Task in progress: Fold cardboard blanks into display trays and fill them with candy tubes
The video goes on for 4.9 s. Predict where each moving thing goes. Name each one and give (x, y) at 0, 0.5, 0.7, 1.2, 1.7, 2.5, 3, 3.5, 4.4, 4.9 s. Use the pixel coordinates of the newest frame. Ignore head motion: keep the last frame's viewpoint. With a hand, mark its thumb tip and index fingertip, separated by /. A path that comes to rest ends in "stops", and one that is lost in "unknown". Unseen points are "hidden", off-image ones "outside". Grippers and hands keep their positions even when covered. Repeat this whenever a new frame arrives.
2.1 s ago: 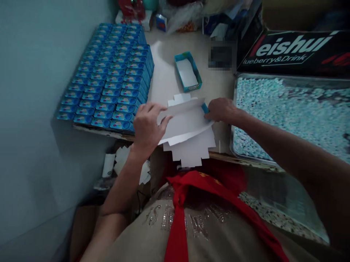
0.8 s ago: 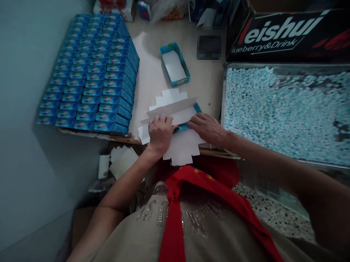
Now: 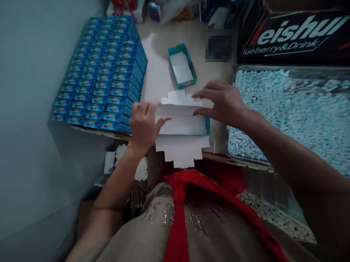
blue and white cardboard display tray: (179, 122) (178, 125) (180, 126) (179, 126) (179, 118) (183, 119) (189, 123) (190, 123) (180, 140) (181, 143)
left hand: (172, 123)/(164, 112) (172, 125)/(170, 125) (171, 119)/(170, 115) (168, 116)/(171, 119) (166, 117)/(167, 113) (171, 130)/(173, 126) (164, 120)/(173, 118) (173, 126)/(157, 122) (167, 121)/(167, 118) (170, 120)/(170, 116)
right hand: (192, 115)/(191, 108) (190, 123)/(191, 121) (193, 122)/(190, 115) (195, 114)/(193, 120) (192, 106)/(190, 104) (187, 140)/(189, 143) (174, 147)/(177, 141) (169, 110)/(169, 95) (190, 125)/(190, 118) (180, 115)/(179, 117)

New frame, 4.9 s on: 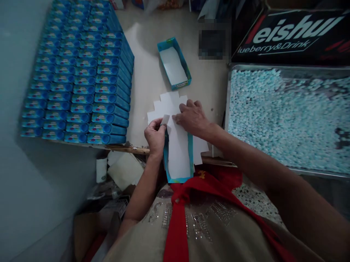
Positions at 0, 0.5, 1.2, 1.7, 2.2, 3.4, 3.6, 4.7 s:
blue and white cardboard display tray: (178, 147) (182, 150) (183, 149) (182, 153) (182, 151) (169, 42) (165, 12) (165, 12)
blue and white cardboard display tray: (172, 102) (172, 102) (172, 102) (172, 102) (172, 102) (172, 102) (172, 102) (176, 137)
left hand: (165, 125)/(164, 120) (169, 130)/(174, 127) (172, 123)/(171, 124) (176, 127)/(177, 124) (176, 123)/(174, 125) (161, 118)/(157, 110) (162, 119)/(154, 98) (157, 119)/(155, 107)
right hand: (175, 118)/(174, 120) (194, 127)/(192, 121) (188, 128)/(191, 113) (184, 126)/(183, 124) unknown

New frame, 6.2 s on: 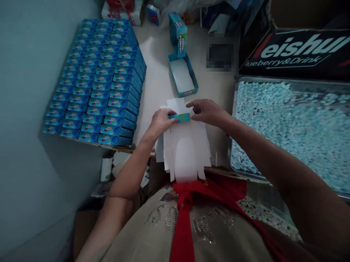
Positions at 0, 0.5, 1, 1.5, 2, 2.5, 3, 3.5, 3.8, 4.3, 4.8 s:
blue and white cardboard display tray: (185, 144) (181, 140) (177, 137) (172, 130) (170, 131) (170, 131) (171, 135) (177, 132) (178, 135) (182, 136) (182, 140)

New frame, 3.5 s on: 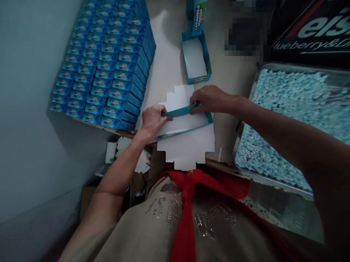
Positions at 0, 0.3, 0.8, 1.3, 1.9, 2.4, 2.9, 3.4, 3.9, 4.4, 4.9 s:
blue and white cardboard display tray: (180, 122) (182, 124) (185, 126) (184, 131) (186, 142) (184, 143) (187, 147) (188, 143) (189, 144) (190, 145) (185, 138)
left hand: (170, 118)/(165, 117) (172, 117)/(168, 117) (177, 120)/(175, 119) (173, 119)/(177, 122) (167, 121)/(165, 114) (169, 124)/(170, 115) (177, 124)/(179, 122) (179, 111)/(173, 107) (182, 117)/(181, 116) (179, 120)/(180, 118) (178, 111)/(179, 110)
right hand: (192, 111)/(190, 104) (195, 112)/(195, 112) (189, 116)/(188, 116) (188, 120)/(187, 123) (187, 114)/(186, 111) (196, 121)/(194, 114) (193, 122)/(188, 122) (197, 117)/(198, 110) (199, 120)/(193, 111) (190, 118)/(190, 117) (183, 112)/(185, 113)

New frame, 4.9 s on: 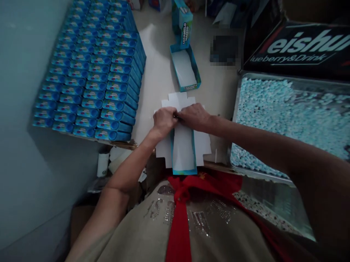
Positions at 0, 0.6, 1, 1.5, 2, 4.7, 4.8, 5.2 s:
blue and white cardboard display tray: (184, 145) (172, 144) (186, 68) (182, 59) stops
blue and white cardboard display tray: (180, 102) (180, 102) (180, 102) (181, 135) (183, 137) (185, 147) (188, 148) (189, 136)
left hand: (174, 120)/(175, 119) (170, 134)/(172, 117) (157, 111)/(152, 100) (168, 114)/(167, 105) (154, 113)/(154, 106) (184, 108)/(178, 106) (195, 118)/(187, 111) (197, 135)/(193, 135)
right hand: (180, 120)/(181, 121) (184, 120)/(180, 121) (206, 43)/(206, 46) (187, 113)/(189, 102) (203, 115)/(201, 110) (183, 104)/(189, 108) (199, 107)/(202, 105) (216, 112)/(215, 106)

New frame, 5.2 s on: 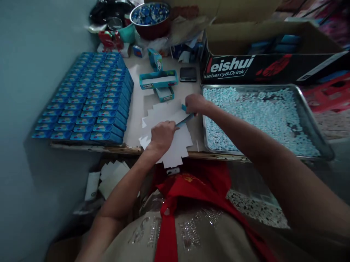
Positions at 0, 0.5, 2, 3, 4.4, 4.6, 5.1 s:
blue and white cardboard display tray: (168, 125) (164, 126) (170, 127) (161, 130) (171, 137) (175, 138) (178, 140)
left hand: (177, 128)/(175, 129) (171, 127)/(166, 136) (157, 132)/(160, 137) (156, 133)/(153, 137) (160, 124)/(161, 115) (161, 128)/(161, 116) (162, 128)/(165, 114)
right hand: (190, 111)/(189, 108) (181, 123)/(179, 125) (188, 107)/(175, 112) (165, 137)/(162, 137) unknown

